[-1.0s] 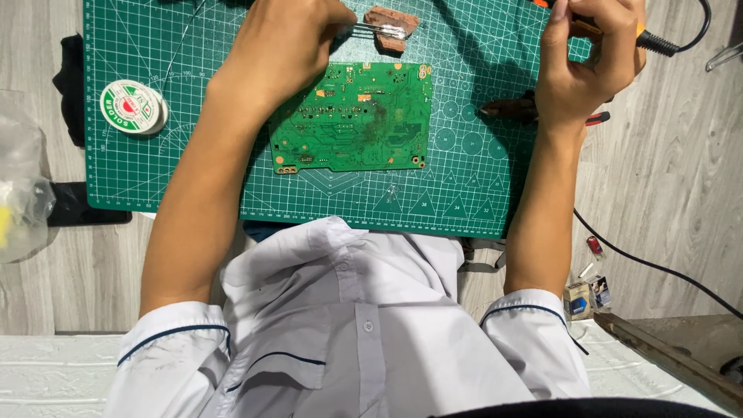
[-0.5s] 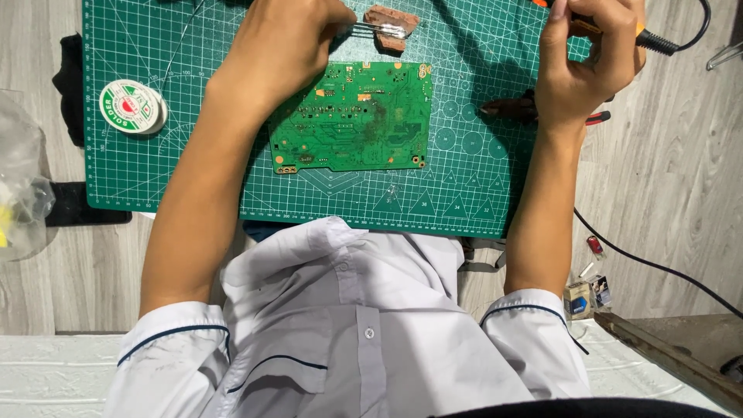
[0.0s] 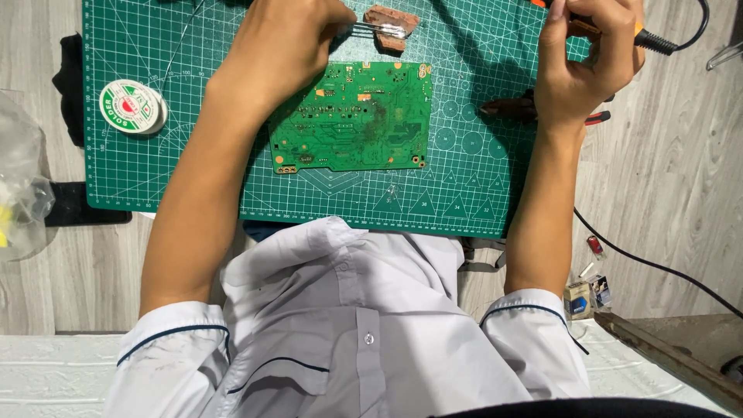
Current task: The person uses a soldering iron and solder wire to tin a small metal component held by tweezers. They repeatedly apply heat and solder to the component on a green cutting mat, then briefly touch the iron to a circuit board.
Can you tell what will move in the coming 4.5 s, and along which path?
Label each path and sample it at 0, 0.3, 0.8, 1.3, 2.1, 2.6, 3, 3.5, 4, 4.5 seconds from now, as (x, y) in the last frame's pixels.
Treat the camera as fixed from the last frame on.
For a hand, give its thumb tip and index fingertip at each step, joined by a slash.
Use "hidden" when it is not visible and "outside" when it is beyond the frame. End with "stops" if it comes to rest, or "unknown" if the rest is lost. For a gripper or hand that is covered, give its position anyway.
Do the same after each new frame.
right hand: outside/(564, 12) outside/(565, 10) (552, 2)/(565, 6) outside/(572, 7) outside/(582, 8) outside/(582, 3) outside/(580, 2) stops

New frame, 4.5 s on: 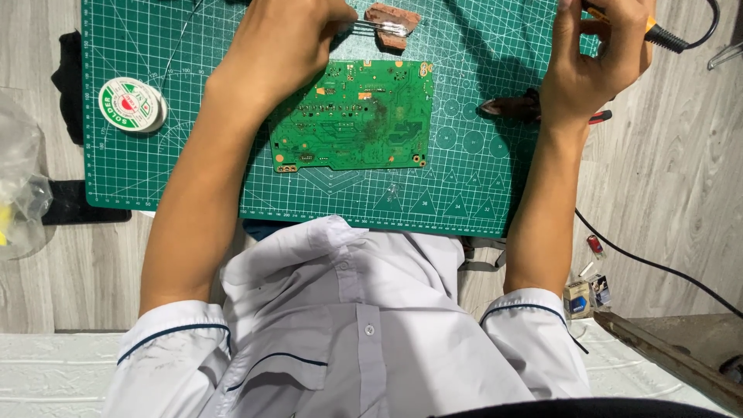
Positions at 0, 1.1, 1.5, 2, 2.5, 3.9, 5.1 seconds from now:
orange and black soldering iron: (590, 8) (591, 9) (593, 10) outside outside (589, 0) (642, 29)
left hand: (318, 34)/(311, 42) (318, 35)/(311, 43) (321, 33)/(312, 42) (345, 29)/(354, 18) (343, 39)/(354, 20) (340, 29)/(353, 23) (323, 26)/(319, 44)
right hand: outside outside outside outside outside outside/(594, 1) outside/(586, 5)

